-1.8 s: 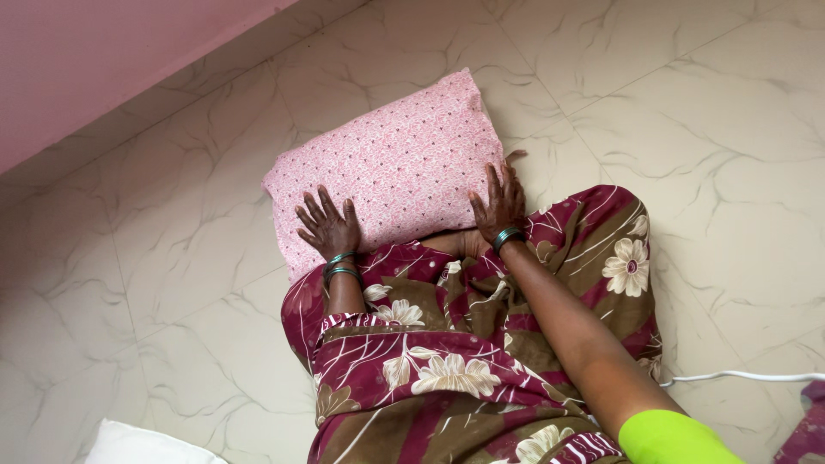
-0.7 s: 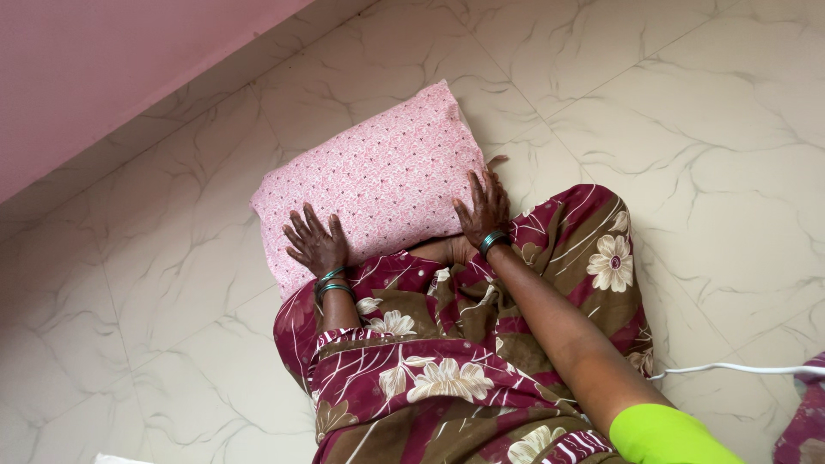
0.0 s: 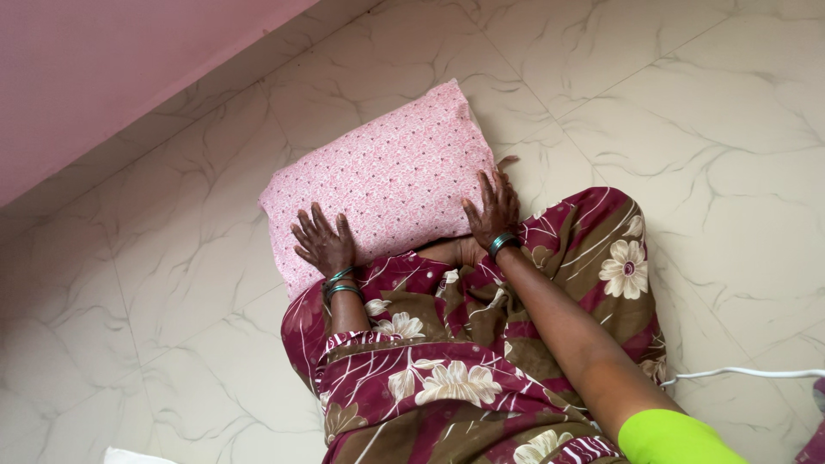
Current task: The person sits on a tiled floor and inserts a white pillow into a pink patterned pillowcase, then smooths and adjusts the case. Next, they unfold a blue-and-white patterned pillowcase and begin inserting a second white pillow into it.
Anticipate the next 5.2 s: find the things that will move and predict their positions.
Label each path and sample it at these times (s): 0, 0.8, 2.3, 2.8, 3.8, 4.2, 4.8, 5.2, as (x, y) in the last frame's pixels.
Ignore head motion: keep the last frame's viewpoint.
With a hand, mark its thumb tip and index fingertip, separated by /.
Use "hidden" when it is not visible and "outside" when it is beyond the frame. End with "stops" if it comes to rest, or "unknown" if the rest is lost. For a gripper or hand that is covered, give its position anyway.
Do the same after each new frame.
left hand: (342, 216)/(313, 204) (349, 215)/(312, 203) (315, 210)/(270, 195) (320, 208)/(274, 194) (321, 212)/(277, 196) (336, 199)/(302, 179) (339, 203)/(309, 181) (341, 203)/(313, 181)
right hand: (463, 202)/(483, 171) (457, 216)/(484, 170) (426, 157)/(448, 114) (472, 186)/(488, 137) (419, 176)/(437, 129) (411, 188)/(430, 135) (377, 161)/(384, 117) (353, 213)/(356, 169)

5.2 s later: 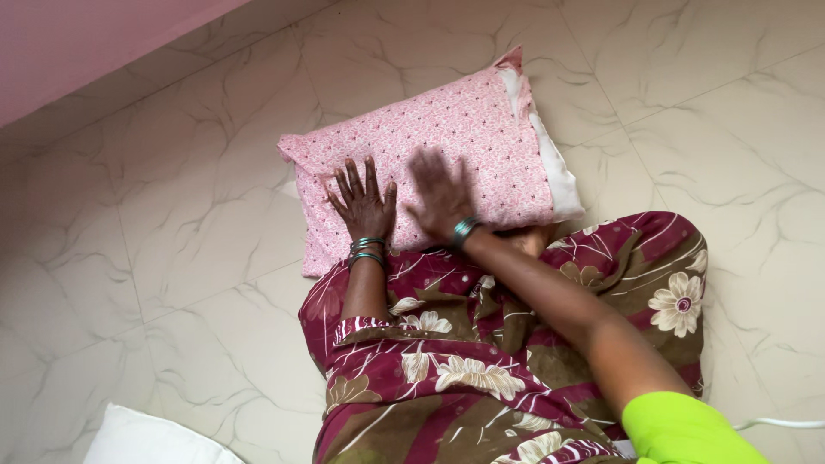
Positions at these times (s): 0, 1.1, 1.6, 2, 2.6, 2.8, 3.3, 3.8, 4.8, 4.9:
pillow in pink patterned pillowcase: (424, 166) (427, 167) (422, 170) (429, 178) (445, 174) (439, 166) stops
left hand: (391, 186)/(367, 160) (397, 188)/(368, 161) (399, 177)/(368, 155) (497, 164)/(483, 131) (325, 186)/(308, 192) (370, 174)/(342, 152) (385, 180)/(358, 155) (389, 183)/(358, 157) (399, 192)/(364, 159) (399, 191)/(363, 159)
right hand: (406, 197)/(416, 153) (423, 216)/(435, 176) (516, 160)/(551, 161) (527, 177)/(537, 176) (544, 171)/(562, 175) (545, 151)/(579, 147) (392, 181)/(399, 145) (468, 104)/(492, 80) (451, 103)/(471, 78) (455, 111)/(474, 83)

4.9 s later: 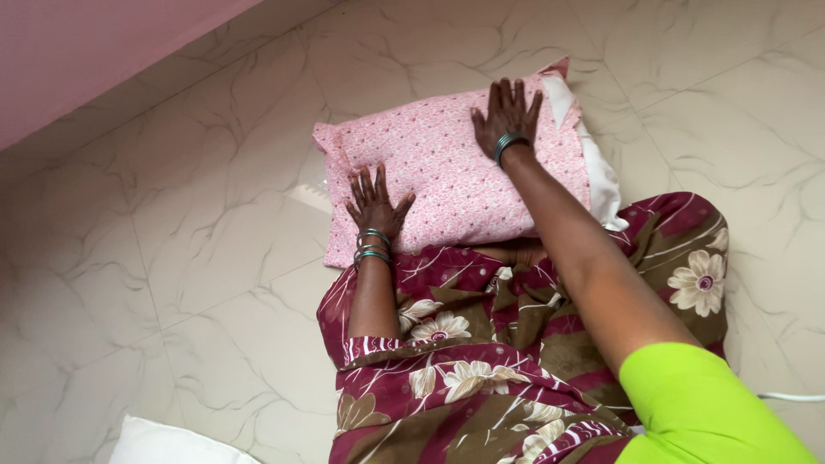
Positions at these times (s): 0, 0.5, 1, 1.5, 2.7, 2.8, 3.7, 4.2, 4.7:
pillow in pink patterned pillowcase: (462, 166) (459, 162) (458, 157) (462, 161) (447, 171) (445, 170) (452, 170) stops
left hand: (416, 198)/(379, 166) (393, 190)/(342, 192) (359, 185)/(318, 179) (339, 170)/(311, 158) (394, 186)/(368, 163) (396, 189)/(369, 165) (400, 187)/(374, 164) stops
right hand: (473, 114)/(492, 85) (536, 172)/(581, 143) (564, 151)/(568, 147) (544, 122)/(560, 91) (421, 186)/(427, 147) (404, 187)/(409, 149) (447, 201)/(464, 161) (528, 173)/(558, 151) (397, 195)/(407, 155)

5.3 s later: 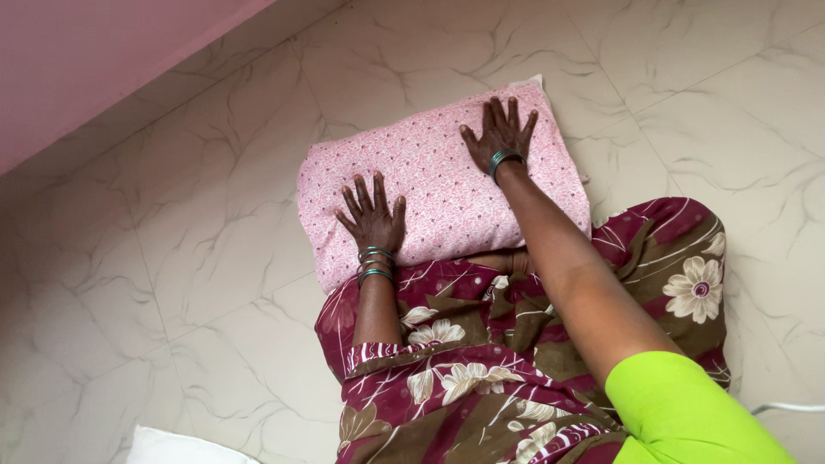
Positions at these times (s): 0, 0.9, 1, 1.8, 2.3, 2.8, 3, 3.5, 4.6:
pillow in pink patterned pillowcase: (438, 180) (449, 175) (447, 178) (447, 164) (450, 157) (436, 156) (457, 157) stops
left hand: (404, 197)/(376, 172) (404, 197)/(375, 174) (405, 198)/(376, 175) (345, 201)/(336, 205) (361, 202)/(326, 206) (286, 163)/(240, 160) (392, 181)/(359, 157) (392, 189)/(355, 173) (383, 190)/(344, 177)
right hand: (465, 126)/(489, 99) (424, 232)/(432, 189) (462, 204)/(483, 163) (566, 164)/(569, 169) (530, 200)/(578, 151) (601, 65)/(618, 26) (505, 146)/(528, 101) (560, 144)/(560, 121) (478, 170)/(484, 129)

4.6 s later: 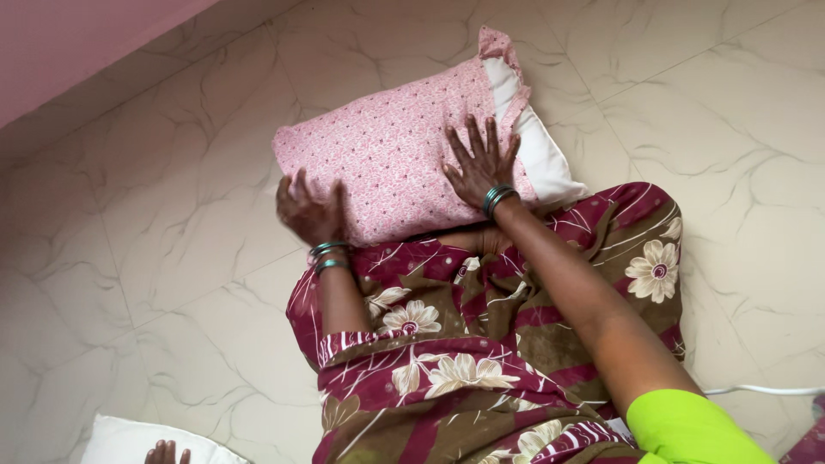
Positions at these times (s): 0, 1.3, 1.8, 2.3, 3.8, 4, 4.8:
pillow in pink patterned pillowcase: (419, 152) (472, 117) (577, 134) (691, 153) hidden hidden hidden
white pillow: (157, 446) (157, 446) outside (138, 372) (390, 146) (394, 144) (397, 138)
blue-and-white patterned pillowcase: outside outside outside (120, 407) (376, 158) (374, 158) (366, 158)
left hand: (349, 186)/(309, 173) (332, 197)/(314, 186) (189, 402)/(143, 438) (239, 323)/(166, 330) (463, 153)/(454, 133) (376, 183)/(341, 160) (383, 180)/(358, 161)
right hand: (444, 165)/(450, 125) (440, 146)/(454, 88) unknown

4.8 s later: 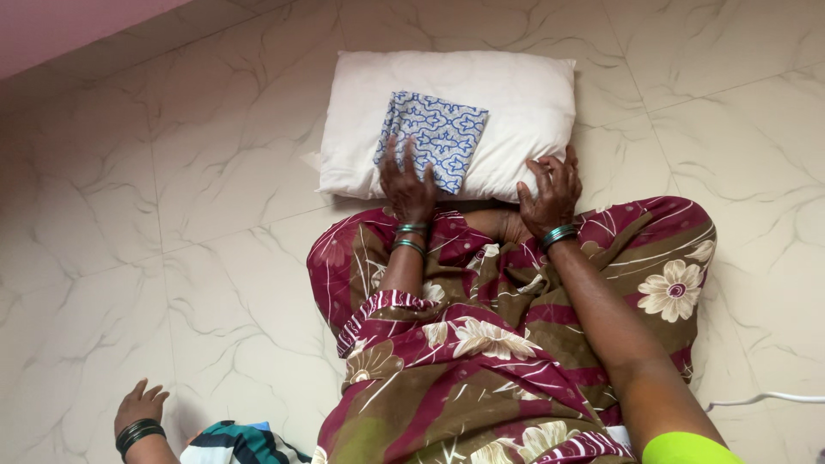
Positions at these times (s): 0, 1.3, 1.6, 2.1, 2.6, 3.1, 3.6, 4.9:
blue-and-white patterned pillowcase: (432, 139) (497, 163) (476, 182) (475, 184) (474, 176) (484, 174) (473, 156) (399, 175)
left hand: (427, 166)/(408, 142) (399, 150)/(388, 154) (378, 134)/(375, 130) (410, 155)/(407, 141) (417, 169)/(414, 155) (440, 178)/(448, 175) (329, 165)/(337, 158) (212, 131)/(187, 123)
right hand: (521, 181)/(533, 162) (576, 184)/(603, 154) (548, 194)/(553, 168) (488, 186)/(498, 160) (448, 189)/(464, 152) (458, 179)/(457, 175) (573, 126)/(567, 135) (551, 49)/(540, 41)

